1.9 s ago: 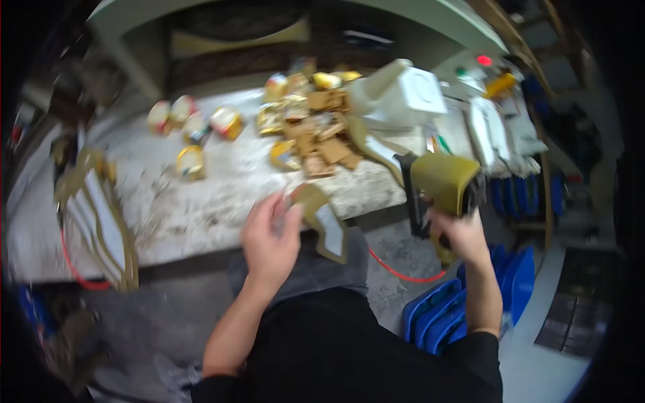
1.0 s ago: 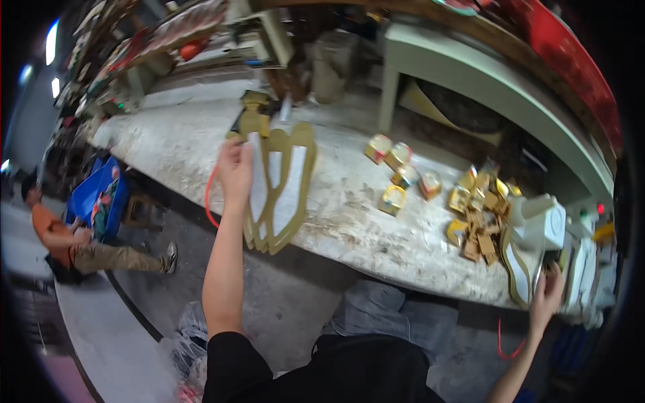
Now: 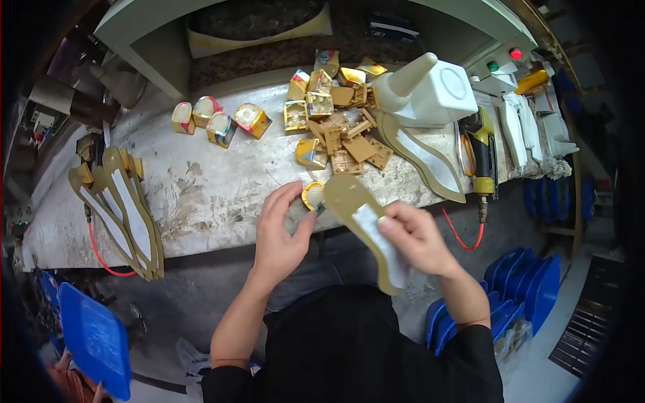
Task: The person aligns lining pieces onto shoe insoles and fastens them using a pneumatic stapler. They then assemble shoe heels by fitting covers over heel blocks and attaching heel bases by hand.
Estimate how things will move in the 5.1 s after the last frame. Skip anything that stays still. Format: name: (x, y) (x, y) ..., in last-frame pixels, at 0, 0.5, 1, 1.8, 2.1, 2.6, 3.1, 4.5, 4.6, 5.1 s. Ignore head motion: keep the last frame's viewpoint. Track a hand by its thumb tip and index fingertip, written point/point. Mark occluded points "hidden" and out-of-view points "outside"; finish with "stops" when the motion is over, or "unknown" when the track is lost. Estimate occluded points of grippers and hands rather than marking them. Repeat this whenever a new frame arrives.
olive pneumatic stapler: (481, 149) (481, 149) (481, 149) (418, 213) (337, 219) (501, 148) (474, 139) (474, 139) (474, 139) (483, 142)
olive insole with white lining: (370, 230) (342, 228) (333, 209) (330, 211) (308, 206) (156, 218) hidden (104, 216) (104, 216) hidden
olive insole with white lining: (423, 158) (423, 158) (423, 158) (423, 158) (423, 158) (423, 158) (423, 158) (339, 224) (337, 221) (341, 218)
left hand: (312, 212)/(299, 185) (308, 204)/(304, 190) (307, 195)/(306, 192) (305, 193)/(303, 190) (304, 191)/(303, 187) (122, 177)/(127, 173) (106, 140)/(100, 118) (309, 210)/(306, 198) (310, 208)/(307, 197) (307, 199)/(306, 202)
right hand: (385, 218)/(381, 221) (349, 222)/(350, 222) (416, 167)/(416, 156) (422, 245)/(421, 215) (368, 250)/(362, 225) (493, 158)/(493, 146) (455, 148)/(464, 131) (337, 216)/(338, 223) (339, 203)/(339, 199) (482, 149)/(494, 138)

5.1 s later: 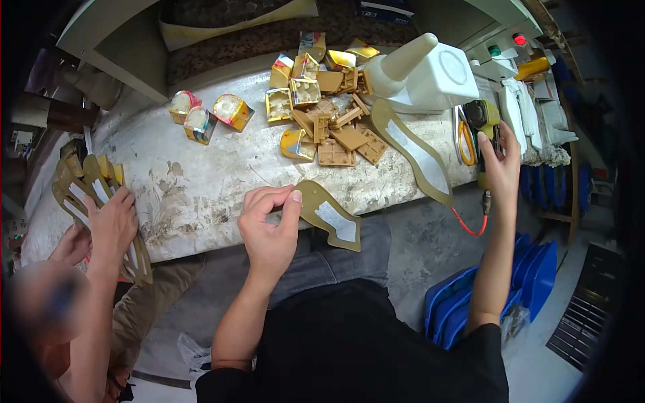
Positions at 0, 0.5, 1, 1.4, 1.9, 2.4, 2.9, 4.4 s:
olive pneumatic stapler: (486, 131) (508, 147) (348, 222) (462, 192) (485, 131) (488, 139) stops
olive insole with white lining: (331, 216) (331, 215) (334, 226) (320, 210) (162, 216) (156, 207) stops
olive insole with white lining: (413, 153) (413, 153) (413, 153) (413, 153) (413, 153) (415, 140) (367, 228) (372, 234)
yellow and red heel block: (233, 112) (233, 112) (233, 112) (233, 112) (233, 112) (275, 174) (316, 195) hidden
left hand: (294, 195)/(293, 197) (292, 192)/(290, 195) (294, 191)/(293, 195) (275, 191)/(276, 190) (131, 149)/(117, 132) (283, 187)/(255, 138) (314, 213)/(306, 187) (316, 198)/(315, 195)
right hand: (483, 138)/(496, 126) (495, 143)/(495, 144) (362, 254)/(359, 227) (451, 214)/(451, 187) (482, 137)/(493, 125) (408, 149)/(420, 126) (368, 214)/(360, 211) (481, 132)/(483, 137)

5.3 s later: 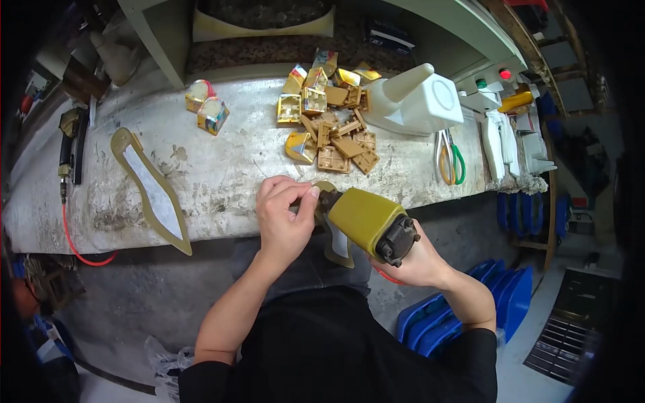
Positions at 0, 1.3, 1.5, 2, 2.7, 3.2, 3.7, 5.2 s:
olive pneumatic stapler: (369, 223) hidden hidden hidden (473, 157) stops
olive insole with white lining: (151, 189) (127, 185) (52, 240) hidden (27, 211) (27, 211) (27, 211) hidden
olive insole with white lining: (337, 232) (145, 187) (69, 229) (19, 200) (28, 211) (28, 211) (28, 211) hidden
blue patterned heel block: (213, 115) (213, 115) (213, 115) (213, 115) (213, 115) (228, 133) hidden (238, 131)
hollow yellow patterned heel block: (289, 109) (289, 109) (289, 109) (289, 109) (289, 109) (289, 109) (287, 118) (338, 223)
brown square heel base: (348, 146) (348, 146) (348, 146) (348, 146) (348, 146) (348, 146) (359, 154) (414, 179)
left hand: (312, 193)/(308, 186) (153, 206)/(134, 191) (54, 229)/(45, 216) (16, 199)/(16, 199) (174, 145)/(161, 111) (232, 154)/(230, 108) (280, 135)/(282, 103) (326, 228)/(333, 199)
right hand: (371, 257)/(369, 237) (281, 185)/(281, 152) (277, 185)/(278, 152) (253, 180)/(257, 147) (292, 196)/(298, 167) (382, 174)/(390, 154) (364, 177)/(366, 161) (458, 163)/(465, 150)

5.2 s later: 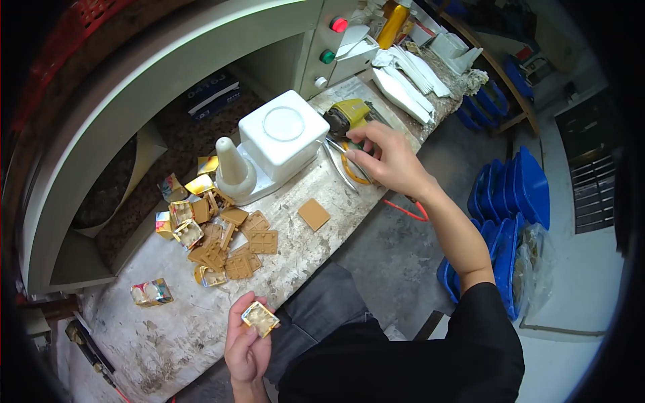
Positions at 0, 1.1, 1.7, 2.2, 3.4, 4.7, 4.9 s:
hollow yellow patterned heel block: (260, 319) (249, 315) (250, 285) (278, 302) (284, 356) (206, 343) (138, 328)
brown square heel base: (313, 214) (282, 116) (307, 168) (296, 303) (297, 363) (218, 338) hidden
left hand: (253, 330)/(250, 294) (253, 325)/(243, 297) (237, 297)/(237, 261) (272, 317)/(262, 266) (297, 364)/(270, 349) (212, 353)/(190, 326) (149, 330)/(125, 324)
right hand: (350, 159)/(350, 136) (291, 132)/(281, 105) (330, 198)/(280, 135) (322, 334)/(274, 286) (310, 372)/(267, 335) (219, 335)/(203, 319) (242, 284)/(233, 255)

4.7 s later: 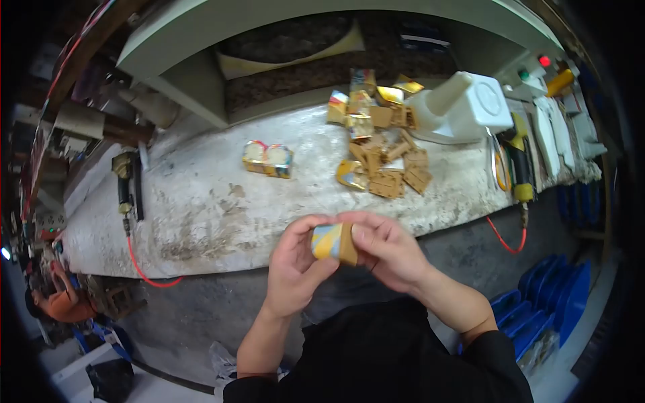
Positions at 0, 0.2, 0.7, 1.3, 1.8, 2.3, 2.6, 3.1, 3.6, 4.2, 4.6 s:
hollow yellow patterned heel block: (331, 243) (232, 194) (261, 184) stops
hollow yellow patterned heel block: (352, 174) (352, 174) (352, 174) (347, 228) (358, 244) (366, 244) (364, 240) (437, 231) (428, 250) (427, 250) (423, 276)
brown square heel base: (416, 179) (416, 179) (414, 182) (462, 191) (476, 178) (492, 104) (485, 101) (509, 224) (460, 252) (435, 269) (426, 291)
left hand: (339, 255)/(326, 217) (242, 202)/(219, 182) (325, 190)/(307, 159) (346, 240)/(334, 210) (353, 255)/(351, 219) (362, 256)/(357, 222) (360, 254)/(356, 220) (424, 235)/(431, 201) (423, 251)/(430, 219) (427, 276)/(411, 226) (417, 297)/(419, 256)
right hand: (355, 241)/(337, 218) (400, 208)/(405, 178) (412, 194)/(423, 168) (464, 195)/(471, 169) (477, 197)/(478, 163) (488, 126)/(488, 95) (484, 116)/(483, 89) (517, 265)/(486, 187) (460, 286)/(453, 224) (444, 282)/(458, 222) (427, 307)/(414, 253)

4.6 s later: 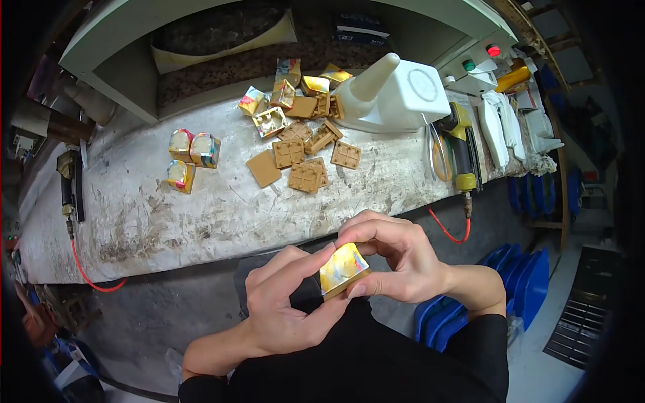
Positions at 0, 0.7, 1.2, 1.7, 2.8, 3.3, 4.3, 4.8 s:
hollow yellow patterned heel block: (343, 268) (323, 263) (297, 290) (293, 262) (197, 180) stops
brown square heel base: (348, 285) (328, 282) (311, 303) (310, 273) hidden hidden hidden hidden
hollow yellow patterned heel block: (269, 122) (269, 122) (269, 122) (269, 122) (269, 122) (266, 174) (291, 212) (382, 179)
brown square heel base: (346, 154) (346, 154) (346, 154) (346, 154) (388, 169) (388, 162) (426, 89) (451, 168)
left hand: (342, 291)/(336, 246) (339, 286)/(316, 229) (314, 315)/(287, 258) (302, 286)/(280, 233) (266, 153)/(260, 122) (276, 184)/(260, 152) (276, 218)/(286, 188) (357, 172)/(371, 149)
right hand: (353, 302)/(332, 243) (339, 286)/(332, 221) (317, 308)/(314, 266) (317, 273)/(296, 239) (396, 171)/(398, 162) (380, 175)/(395, 154) (426, 108)/(425, 81) (463, 212)/(428, 133)

